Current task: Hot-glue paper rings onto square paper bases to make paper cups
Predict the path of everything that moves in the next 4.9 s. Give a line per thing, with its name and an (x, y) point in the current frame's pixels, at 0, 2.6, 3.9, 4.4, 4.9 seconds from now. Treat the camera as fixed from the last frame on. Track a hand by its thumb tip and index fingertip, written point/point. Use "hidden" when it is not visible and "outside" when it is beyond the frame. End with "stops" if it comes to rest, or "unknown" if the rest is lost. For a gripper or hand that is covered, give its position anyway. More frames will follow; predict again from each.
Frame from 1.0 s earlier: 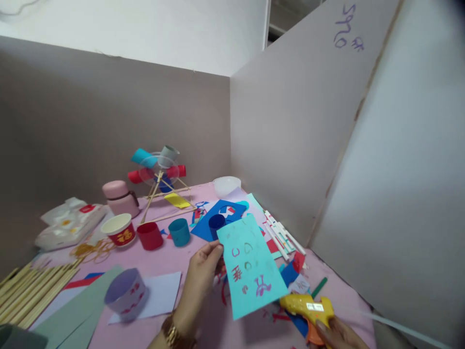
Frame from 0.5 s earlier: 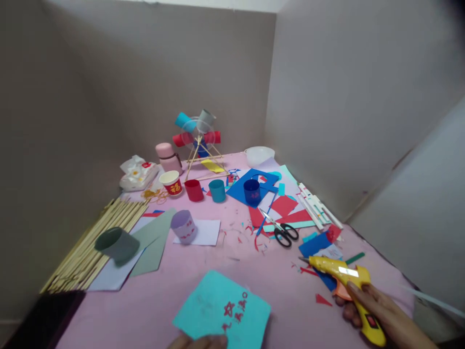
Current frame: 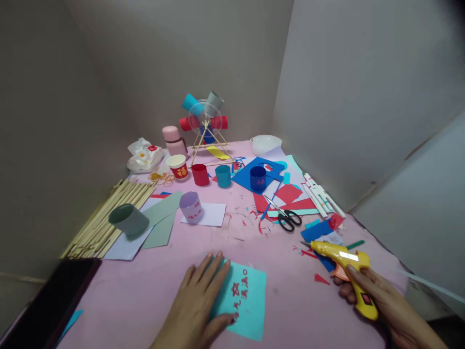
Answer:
turquoise paper square with red writing: (238, 299) (226, 288) stops
yellow hot glue gun: (347, 262) (350, 267) hidden (280, 276) (277, 274)
teal paper ring: (223, 175) (206, 299) (219, 303) (234, 308) (233, 310)
left hand: (228, 312)/(231, 269) (212, 324)/(193, 257) (210, 309)/(220, 272) outside/(222, 269) outside/(253, 293)
right hand: (346, 265)/(339, 279) (357, 277)/(345, 290) unknown

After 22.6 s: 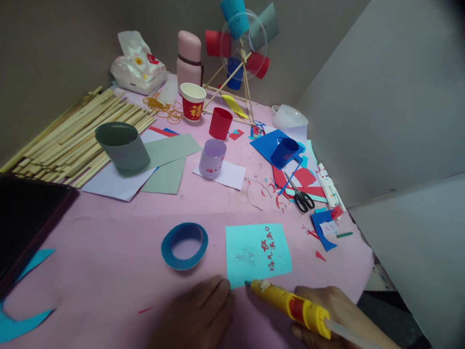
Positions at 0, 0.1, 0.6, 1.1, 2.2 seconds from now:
yellow hot glue gun: (293, 306) (294, 307) (297, 303) (298, 294) (283, 302)
right hand: (292, 326)/(299, 341) (294, 328)/(300, 339) (298, 324)/(292, 330) (303, 312)/(294, 318) (285, 323)/(277, 324)

